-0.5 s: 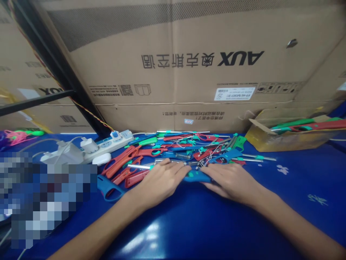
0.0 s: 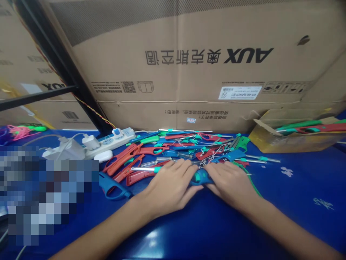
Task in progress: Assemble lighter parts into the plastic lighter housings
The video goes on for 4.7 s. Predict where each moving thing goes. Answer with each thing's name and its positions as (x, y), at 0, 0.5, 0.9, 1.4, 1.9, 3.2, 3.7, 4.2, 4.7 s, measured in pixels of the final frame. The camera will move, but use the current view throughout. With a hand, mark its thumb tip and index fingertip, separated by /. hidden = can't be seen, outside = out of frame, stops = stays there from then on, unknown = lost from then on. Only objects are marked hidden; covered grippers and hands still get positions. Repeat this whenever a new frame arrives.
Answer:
blue utility lighter with metal nozzle: (197, 177) (201, 176) (208, 165) (202, 173) (199, 175) (190, 230) (188, 207) (188, 200) (190, 201)
small screwdriver with dark purple handle: hidden hidden hidden hidden hidden hidden (344, 226) (342, 222) (338, 220)
left hand: (202, 187)/(198, 171) (206, 187)/(200, 163) (181, 163)/(182, 156) (187, 173)/(189, 165) (187, 174)/(190, 165) (191, 234)/(191, 226) (182, 212)/(183, 199) (183, 206)/(184, 190) (189, 213)/(187, 188)
right hand: (207, 176)/(207, 176) (214, 176)/(210, 172) (222, 168)/(217, 164) (217, 175)/(208, 170) (215, 178)/(203, 171) (238, 225)/(226, 220) (323, 205)/(324, 206) (321, 201)/(317, 207) (319, 202)/(316, 208)

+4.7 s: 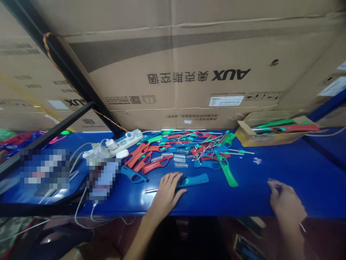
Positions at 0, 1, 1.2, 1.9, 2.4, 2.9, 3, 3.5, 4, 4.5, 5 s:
small screwdriver with dark purple handle: (279, 189) (279, 188) (280, 188) (214, 182) (214, 183) (218, 188) (217, 186) (215, 185) (213, 183) stops
left hand: (185, 189)/(184, 174) (182, 186)/(184, 174) (182, 187)/(184, 175) (198, 190)/(200, 177) (195, 185)/(199, 177) (193, 182)/(197, 176) (193, 183)/(197, 176) stops
right hand: (271, 180)/(270, 183) (270, 179)/(272, 183) (273, 179)/(272, 180) (209, 177)/(205, 176) (205, 179)/(205, 179) (207, 186)/(209, 187) (207, 184)/(209, 187) (207, 181)/(206, 184) (208, 179)/(204, 177) stops

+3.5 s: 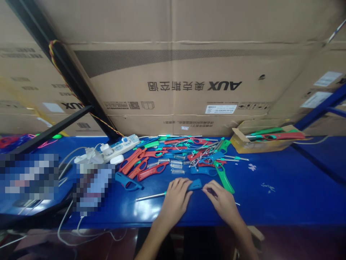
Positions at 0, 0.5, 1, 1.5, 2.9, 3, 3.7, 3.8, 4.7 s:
small screwdriver with dark purple handle: (212, 192) (210, 191) (209, 191) (209, 190) (208, 191) (208, 191) (220, 193) (225, 195) (214, 191)
right hand: (204, 189)/(203, 192) (204, 186)/(201, 184) (204, 187)/(200, 185) (204, 186)/(200, 185) (203, 187)/(200, 186) (202, 187)/(200, 187) (213, 187)/(211, 183) (217, 187)/(215, 183) (205, 187)/(207, 192)

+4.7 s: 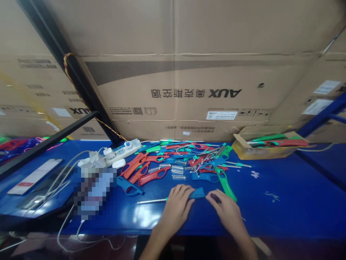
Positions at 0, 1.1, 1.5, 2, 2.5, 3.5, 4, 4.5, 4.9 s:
small screwdriver with dark purple handle: (216, 199) (210, 196) (210, 196) (209, 197) (209, 196) (224, 199) (226, 200) stops
right hand: (207, 194)/(208, 199) (205, 191)/(202, 190) (205, 193)/(201, 191) (204, 194)/(200, 193) (204, 193)/(200, 192) (217, 194)/(213, 192) (220, 195)/(219, 198) (217, 196)/(222, 196) (220, 194)/(226, 193)

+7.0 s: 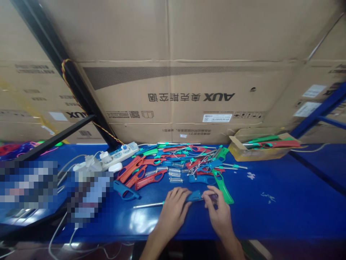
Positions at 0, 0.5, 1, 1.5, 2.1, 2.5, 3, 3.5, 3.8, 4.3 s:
small screwdriver with dark purple handle: (213, 197) (213, 198) (222, 202) (224, 202) (224, 202) (227, 204) (227, 203) (226, 202) (226, 203) (223, 202)
right hand: (205, 195)/(207, 188) (205, 195)/(206, 188) (217, 197)/(219, 189) (219, 197)/(221, 190) (219, 197)/(221, 190) (222, 198)/(224, 193) (224, 198)/(225, 194) (222, 198)/(223, 193) (221, 200)/(222, 194) (223, 201)/(223, 188)

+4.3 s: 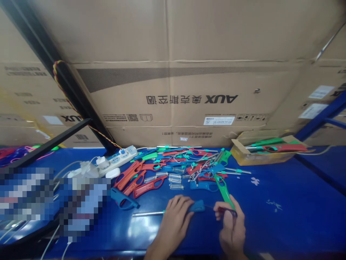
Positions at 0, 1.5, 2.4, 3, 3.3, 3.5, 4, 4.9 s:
small screwdriver with dark purple handle: (228, 212) (220, 210) (218, 208) (219, 207) (220, 206) (219, 206) (222, 202) (222, 199)
right hand: (227, 211)/(227, 196) (220, 212)/(220, 198) (218, 212)/(218, 199) (221, 209)/(218, 198) (220, 209)/(218, 197) (220, 209)/(219, 197) (220, 204)/(224, 190) (222, 201)/(225, 187)

